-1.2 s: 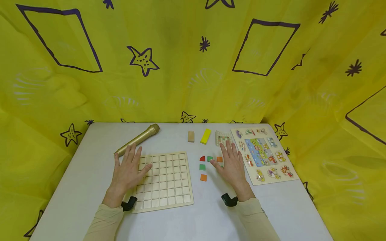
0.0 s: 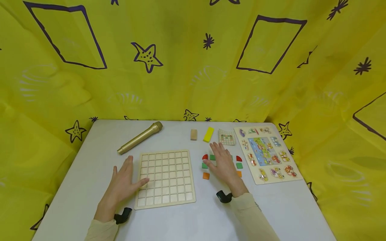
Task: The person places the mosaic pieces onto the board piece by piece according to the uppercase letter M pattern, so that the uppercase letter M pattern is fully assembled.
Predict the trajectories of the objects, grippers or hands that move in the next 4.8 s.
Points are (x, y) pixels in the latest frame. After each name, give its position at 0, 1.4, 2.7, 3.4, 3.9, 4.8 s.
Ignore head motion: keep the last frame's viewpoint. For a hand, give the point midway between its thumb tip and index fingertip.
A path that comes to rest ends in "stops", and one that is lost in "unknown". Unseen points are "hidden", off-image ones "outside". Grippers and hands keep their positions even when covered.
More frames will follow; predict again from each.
red quarter-circle mosaic piece: (205, 157) (205, 157) (205, 156) (203, 155) (195, 154) (168, 160)
left hand: (142, 168) (142, 191) unknown
right hand: (210, 153) (208, 157) (206, 157) (204, 156) (197, 155) (170, 160)

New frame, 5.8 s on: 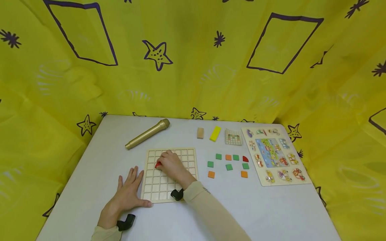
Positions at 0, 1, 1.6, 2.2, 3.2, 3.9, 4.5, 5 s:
green square mosaic piece: (218, 157) (218, 157) (218, 157) (218, 157) (218, 157) (219, 156) (216, 155) (210, 154)
right hand: (159, 165) (158, 166) (162, 163) (180, 155) (218, 154) (221, 157) (218, 156) (211, 155)

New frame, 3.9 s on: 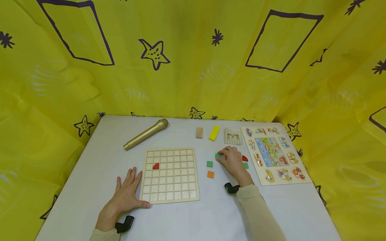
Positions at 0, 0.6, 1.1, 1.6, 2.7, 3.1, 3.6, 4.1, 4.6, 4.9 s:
green square mosaic piece: (218, 156) (216, 155) (209, 154) (194, 153) (167, 162) (163, 164) stops
right hand: (220, 157) (217, 155) (210, 154) (195, 154) (168, 163) (164, 165) (164, 166) (164, 166) (164, 166) (168, 162)

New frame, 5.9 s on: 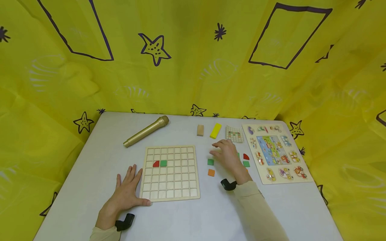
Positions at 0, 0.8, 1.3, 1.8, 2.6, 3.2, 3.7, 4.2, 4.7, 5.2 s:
orange square mosaic piece: (229, 155) (229, 155) (228, 155) (226, 153) (208, 147) (188, 149) (179, 154) (173, 160) (171, 162) (170, 163)
right hand: (214, 149) (232, 154) (231, 155) (229, 153) (209, 148) (189, 151) (179, 154) (174, 160) (171, 163) (171, 163)

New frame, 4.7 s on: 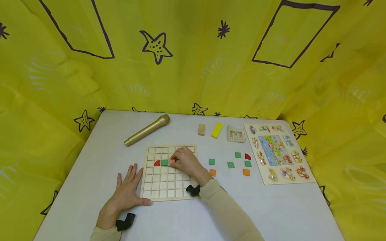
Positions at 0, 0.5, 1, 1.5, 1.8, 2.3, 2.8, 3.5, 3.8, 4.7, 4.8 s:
green square mosaic piece: (238, 155) (238, 155) (238, 155) (238, 155) (238, 155) (238, 154) (238, 154) (238, 154) (237, 153) (219, 150) (216, 150)
right hand: (173, 163) (172, 163) (175, 162) (189, 156) (204, 153) (234, 150) (240, 155) (240, 155) (239, 154) (220, 151) (217, 152)

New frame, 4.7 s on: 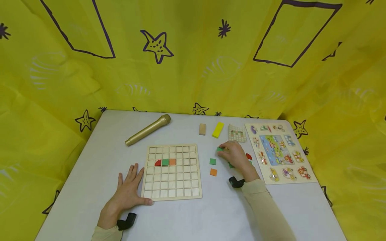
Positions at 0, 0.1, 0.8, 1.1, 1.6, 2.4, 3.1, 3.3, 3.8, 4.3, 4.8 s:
green square mosaic piece: (220, 149) (217, 150) (193, 154) (186, 157) (181, 160) stops
right hand: (221, 151) (218, 151) (194, 156) (186, 158) (180, 163) (180, 163) (193, 156) (202, 153) (232, 148) (250, 152) (250, 155)

